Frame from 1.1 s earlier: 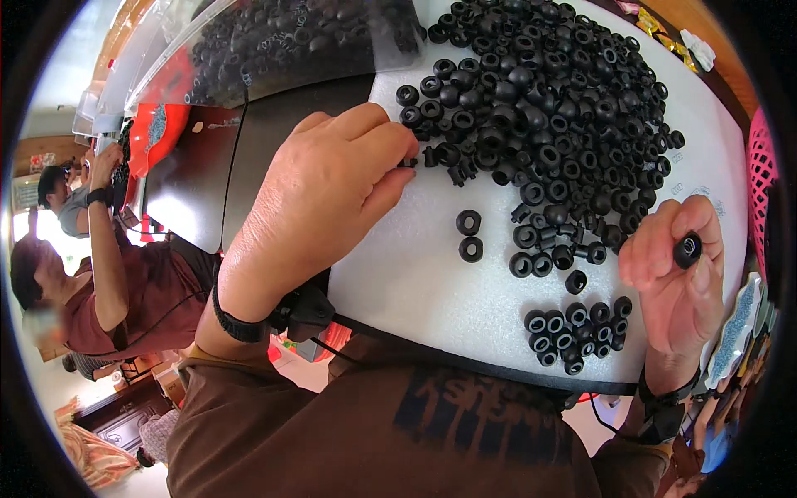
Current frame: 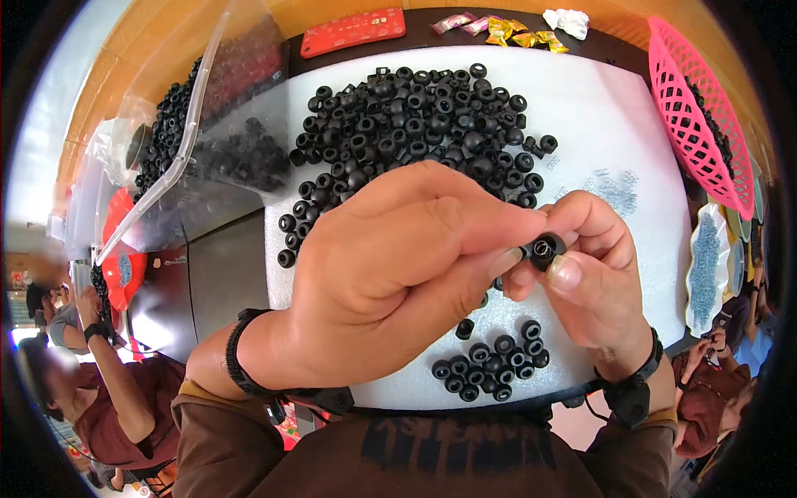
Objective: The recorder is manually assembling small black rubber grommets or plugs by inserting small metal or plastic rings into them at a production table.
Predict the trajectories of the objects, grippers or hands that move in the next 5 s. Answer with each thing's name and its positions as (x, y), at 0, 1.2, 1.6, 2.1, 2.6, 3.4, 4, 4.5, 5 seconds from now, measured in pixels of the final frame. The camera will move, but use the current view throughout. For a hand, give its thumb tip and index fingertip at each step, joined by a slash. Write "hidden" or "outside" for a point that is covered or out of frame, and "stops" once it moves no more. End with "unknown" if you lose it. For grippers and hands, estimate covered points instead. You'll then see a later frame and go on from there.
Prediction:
round black shell with metal spring: (544, 250) (530, 259) (523, 270) (514, 284) (513, 276) (499, 287) (489, 294) (485, 307) (484, 325)
left hand: (487, 262)/(525, 224) (471, 271)/(524, 240) (473, 263)/(534, 237) (480, 287)/(515, 250) (491, 283)/(515, 236) (459, 287)/(431, 295) (470, 285)/(424, 286) (449, 318)/(416, 299) (472, 326)/(421, 305)
right hand: (558, 268)/(543, 233) (526, 280)/(526, 246) (534, 272)/(528, 245) (550, 270)/(520, 256) (540, 258)/(504, 245) (496, 307)/(480, 273) (503, 311)/(471, 282) (490, 331)/(469, 306) (487, 358)/(470, 330)

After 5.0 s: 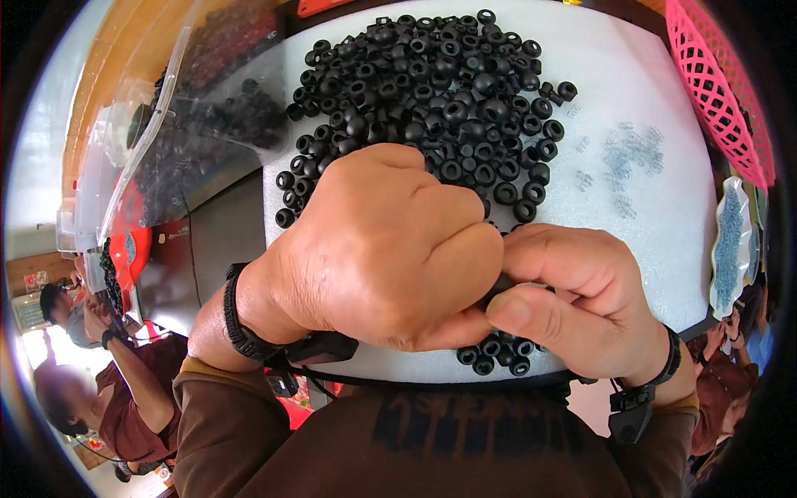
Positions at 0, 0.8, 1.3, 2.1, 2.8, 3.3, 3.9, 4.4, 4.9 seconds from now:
round black shell with metal spring: (499, 286) (515, 285) (475, 286) hidden hidden hidden hidden hidden hidden
round black hollow shell: hidden hidden hidden hidden hidden (473, 273) (490, 248) (570, 146) (623, 139)
left hand: (486, 288)/(426, 262) (509, 290)/(431, 267) (463, 302)/(430, 278) (200, 288)/(226, 308) (343, 277)/(357, 250) (446, 331)/(463, 238) (467, 314)/(473, 199) (515, 177)/(529, 128) (444, 255)/(466, 244)
right hand: (503, 326)/(483, 292) (512, 324)/(482, 268) (490, 314)/(478, 291) unknown

